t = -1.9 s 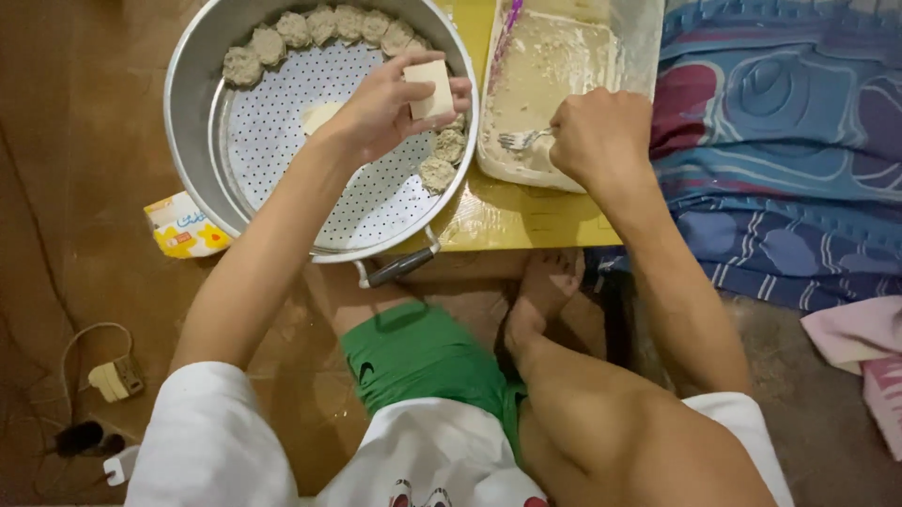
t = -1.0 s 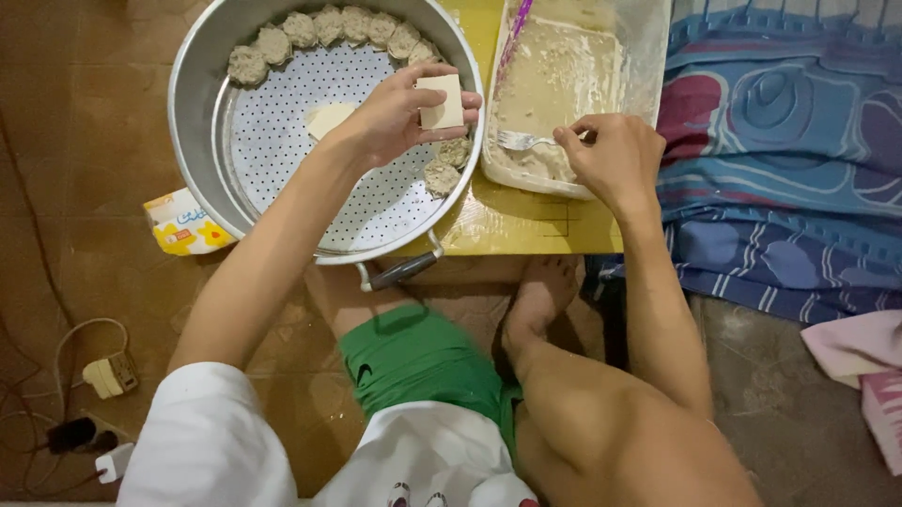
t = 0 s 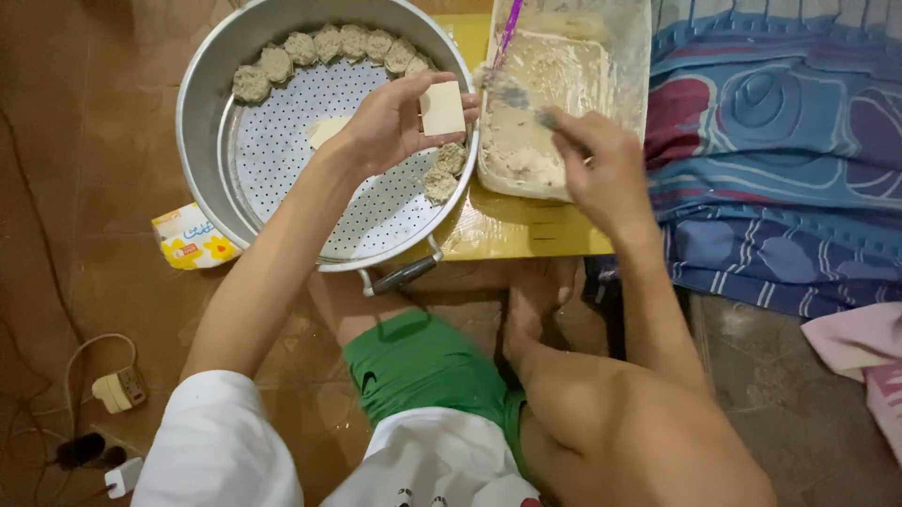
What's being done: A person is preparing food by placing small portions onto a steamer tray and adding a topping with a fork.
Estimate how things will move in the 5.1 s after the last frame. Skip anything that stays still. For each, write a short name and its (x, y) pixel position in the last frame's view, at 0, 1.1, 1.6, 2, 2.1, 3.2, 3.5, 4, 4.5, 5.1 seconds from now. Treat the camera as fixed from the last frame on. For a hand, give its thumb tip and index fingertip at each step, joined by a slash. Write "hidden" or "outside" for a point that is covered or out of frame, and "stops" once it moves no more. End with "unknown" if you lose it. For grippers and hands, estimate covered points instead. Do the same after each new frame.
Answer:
metal fork: (538, 115) (493, 124) (489, 131) (491, 122) (489, 128) (579, 153) (568, 159) (547, 155) (531, 114) (490, 132)
left hand: (429, 79)/(458, 77) (438, 106)/(457, 66) (433, 102)/(455, 72) (434, 100)/(455, 76) (435, 99)/(457, 77) (431, 99)/(447, 80) (425, 98)/(449, 76) (432, 106)/(453, 71) (431, 103)/(453, 69) (448, 98)/(465, 82)
right hand: (559, 140)/(547, 109) (535, 169)/(503, 129) (538, 176)/(498, 134) (538, 174)/(503, 131) (534, 175)/(499, 133) (623, 183)/(598, 155) (600, 184)/(581, 162) (579, 181)/(558, 156) (565, 151)/(542, 121) (526, 169)/(495, 135)

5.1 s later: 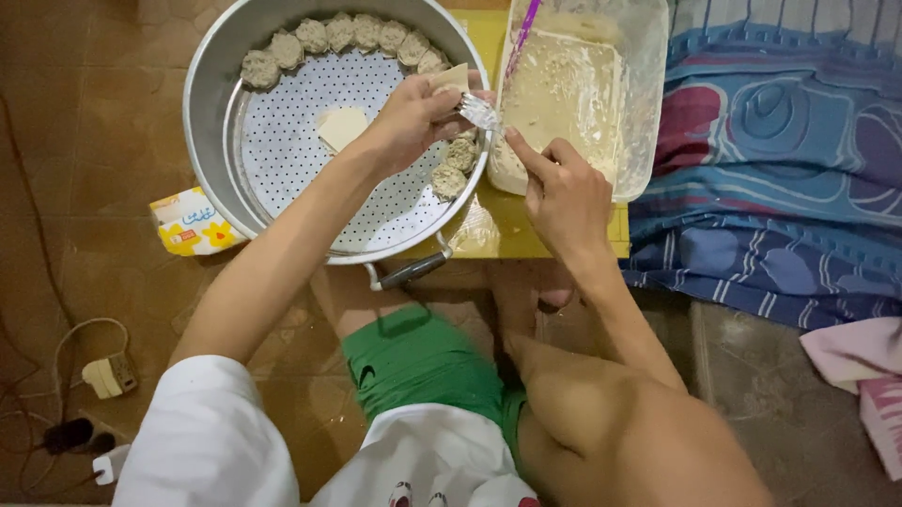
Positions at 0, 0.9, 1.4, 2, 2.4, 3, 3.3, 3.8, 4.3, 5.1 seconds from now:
metal fork: (502, 130) (500, 129) (528, 118) (574, 155) (562, 147) (513, 118) (505, 122) (503, 121) (506, 120) (591, 155)
left hand: (461, 94)/(478, 78) (444, 92)/(460, 83) (444, 84)/(461, 57) (439, 89)/(467, 70) (455, 97)/(475, 73) (452, 83)/(479, 51) (460, 87)/(480, 61) (450, 84)/(477, 72) (445, 85)/(468, 76) (444, 79)/(455, 66)
right hand: (537, 168)/(508, 133) (542, 173)/(512, 134) (563, 157)/(539, 126) (607, 183)/(588, 158) (595, 176)/(573, 150) (552, 157)/(524, 127) (543, 163)/(512, 123) (543, 166)/(512, 125) (545, 167)/(516, 125) (631, 184)/(608, 160)

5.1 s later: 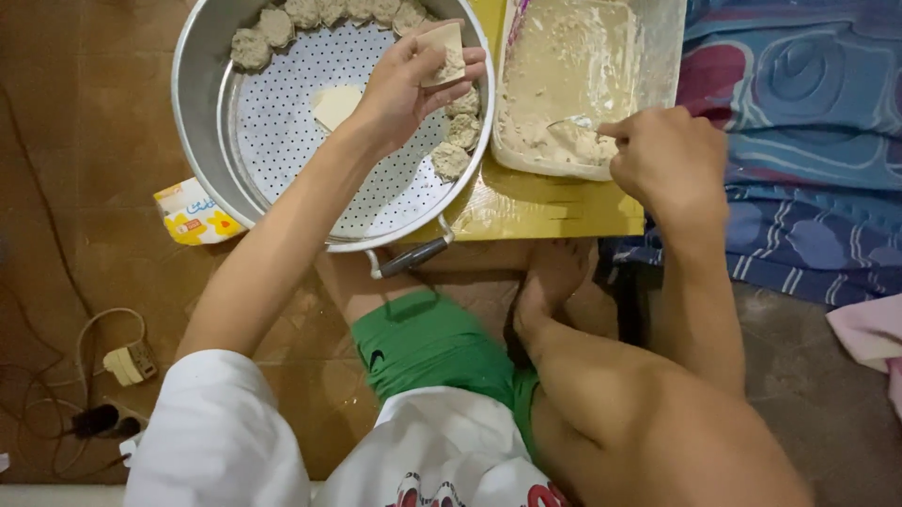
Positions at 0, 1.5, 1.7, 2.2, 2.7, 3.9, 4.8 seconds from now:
metal fork: (598, 128) (500, 94) (503, 98) (501, 94) (502, 99) (579, 133) (497, 105)
square dumpling wrapper: (443, 54) (445, 63) (445, 67) (445, 63) (447, 68) (440, 73) (446, 76)
left hand: (438, 51)/(451, 37) (446, 62)/(469, 43) (447, 62)/(468, 48) (436, 59)/(466, 33) (440, 61)/(472, 36) (443, 80)/(461, 40) (448, 56)/(472, 48)
right hand: (640, 158)/(615, 133) (540, 139)/(505, 99) (542, 142)/(514, 104) (545, 143)/(512, 102) (546, 145)/(512, 104) (605, 159)/(587, 135) (537, 149)/(505, 108)

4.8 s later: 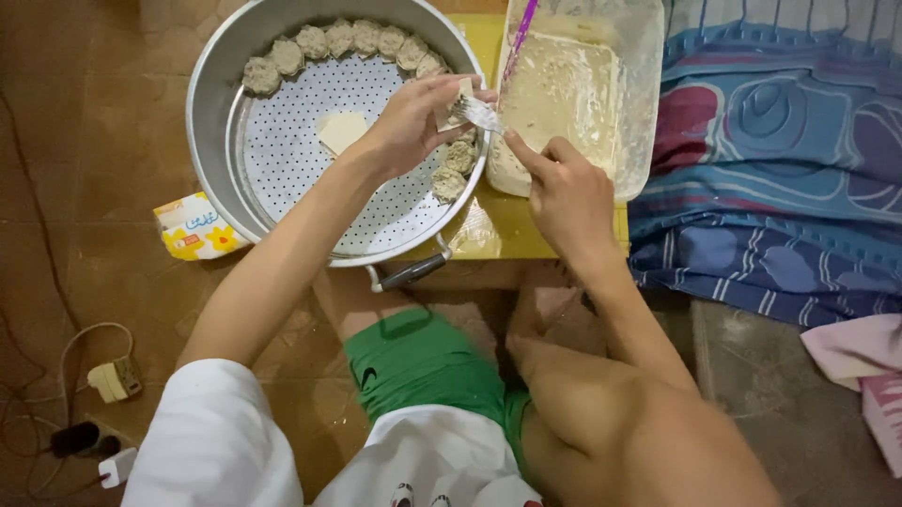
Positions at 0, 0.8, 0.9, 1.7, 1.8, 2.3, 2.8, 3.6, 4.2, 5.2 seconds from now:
metal fork: (502, 131) (507, 128) (509, 130) (501, 136) (506, 131) (585, 119) (578, 157) (547, 113) (518, 119) (503, 129)
left hand: (457, 85)/(479, 79) (449, 92)/(465, 56) (450, 91)/(466, 58) (449, 86)/(466, 56) (451, 88)/(467, 59) (442, 73)/(470, 63) (452, 106)/(468, 66) (450, 76)/(480, 71) (456, 85)/(473, 58) (445, 77)/(465, 55)
right hand: (538, 172)/(509, 135) (543, 176)/(515, 137) (547, 173)/(518, 137) (542, 176)/(512, 142) (547, 172)/(518, 138) (621, 152)/(596, 125) (610, 183)/(592, 161) (586, 155)/(559, 125) (562, 161)/(527, 123) (549, 171)/(512, 134)

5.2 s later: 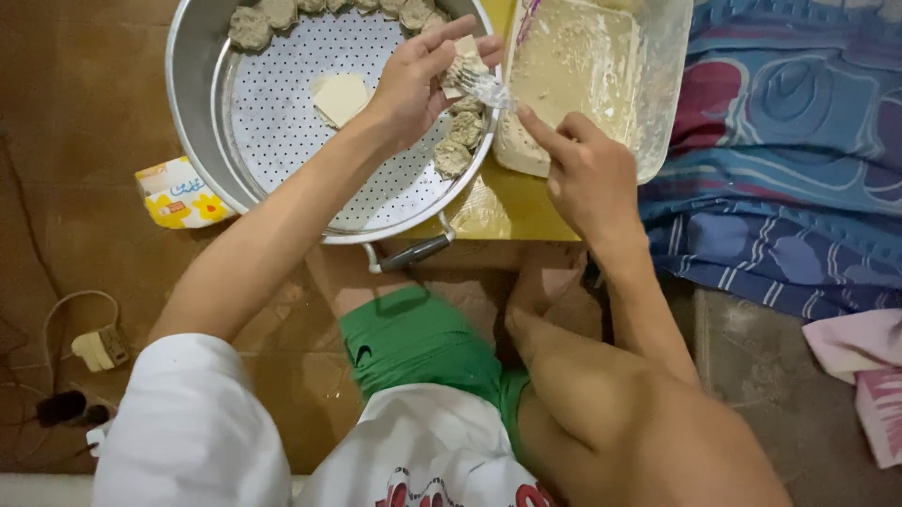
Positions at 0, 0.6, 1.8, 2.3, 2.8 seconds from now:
metal fork: (510, 104) (595, 140) (576, 115) (509, 107) (507, 107)
left hand: (449, 45)/(471, 21) (461, 74)/(474, 35) (453, 49)/(482, 41) (464, 67)/(483, 37) (453, 55)/(478, 32)
right hand: (558, 151)/(520, 110) (633, 170)/(614, 148) (606, 153)/(586, 121) (548, 156)/(517, 117) (545, 153)/(516, 112)

